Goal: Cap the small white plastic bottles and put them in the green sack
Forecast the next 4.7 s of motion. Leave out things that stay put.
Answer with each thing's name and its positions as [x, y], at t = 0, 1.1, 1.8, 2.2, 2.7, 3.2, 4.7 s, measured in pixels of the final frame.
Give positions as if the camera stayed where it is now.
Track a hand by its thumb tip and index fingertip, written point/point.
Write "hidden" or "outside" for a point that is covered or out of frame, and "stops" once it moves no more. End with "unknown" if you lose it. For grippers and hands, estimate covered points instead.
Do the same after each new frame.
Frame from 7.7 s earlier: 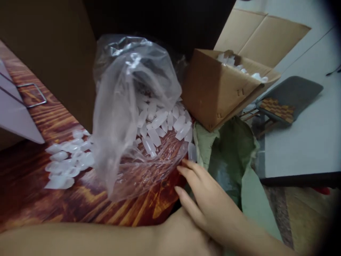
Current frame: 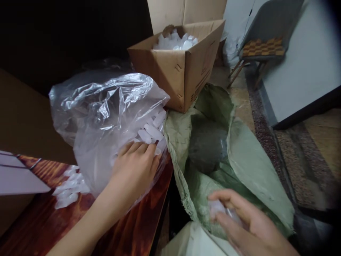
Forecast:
small white plastic bottle: hidden [200, 213] [199, 215] [202, 225] hidden hidden hidden
small clear bottle cap: [216, 209] [217, 214] [217, 225] [216, 232] hidden hidden hidden
small clear bottle cap: hidden hidden hidden hidden [223, 186] [217, 201] [207, 198]
small clear bottle cap: hidden hidden hidden hidden [232, 194] [227, 208] hidden
left hand: [156, 155]/[155, 150] [207, 189]/[205, 218] [204, 199]/[196, 221] [202, 200]/[197, 224] [150, 168]/[149, 152] [150, 162]/[147, 141] [154, 151]/[150, 145]
right hand: [212, 202]/[207, 194] [226, 222]/[213, 212] outside/[214, 220] [220, 240]/[214, 228] [217, 175]/[217, 175] [211, 189]/[209, 198] [208, 193]/[203, 198]

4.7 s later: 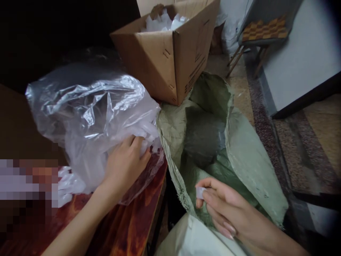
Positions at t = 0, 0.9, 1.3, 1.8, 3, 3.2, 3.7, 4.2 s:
small white plastic bottle: hidden [198, 201] [197, 206] [196, 215] [202, 173] hidden hidden hidden
small white plastic bottle: hidden [186, 202] [189, 204] [190, 212] [183, 190] [185, 192] [196, 205] [185, 210]
small clear bottle cap: [201, 193] [209, 208] [208, 205] [206, 215] [211, 165] hidden hidden hidden
small clear bottle cap: hidden hidden hidden hidden [243, 173] [242, 180] [204, 208] [195, 218]
left hand: [146, 148]/[143, 142] [194, 210]/[199, 187] [195, 217]/[197, 180] [196, 229]/[204, 189] [198, 202]/[192, 184] [201, 206]/[187, 189] [197, 201]/[198, 205] [190, 187]/[189, 195]
right hand: [202, 188]/[198, 193] [212, 211]/[199, 198] [205, 209]/[214, 216] [211, 233]/[213, 214] [226, 182]/[228, 166] [231, 175]/[233, 173] [204, 221]/[200, 202] [193, 227]/[190, 212]

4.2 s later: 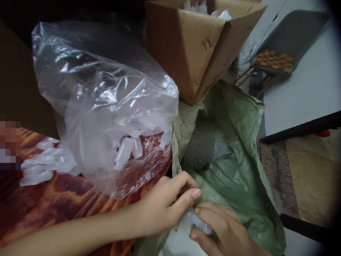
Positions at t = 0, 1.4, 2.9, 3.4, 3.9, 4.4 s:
small white plastic bottle: [192, 215] [185, 222] hidden hidden hidden hidden
small white plastic bottle: hidden hidden [210, 204] [225, 208] [221, 206] [221, 209]
small clear bottle cap: [204, 226] [197, 230] hidden hidden hidden hidden
left hand: [200, 192]/[193, 199] [195, 190]/[195, 195] [224, 205]/[207, 202] [230, 191]/[213, 209] [226, 186]/[210, 203] [219, 190]/[204, 206]
right hand: [203, 236]/[197, 218] [203, 237]/[194, 222] [229, 220]/[231, 211] [249, 228]/[241, 218] [244, 230]/[238, 225] [250, 254]/[236, 213]

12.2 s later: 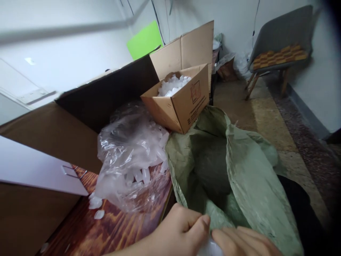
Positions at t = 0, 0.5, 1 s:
small white plastic bottle: [209, 248] [215, 185] hidden
left hand: [209, 219]/[188, 237] [159, 173]/[165, 164] [151, 158]/[152, 159]

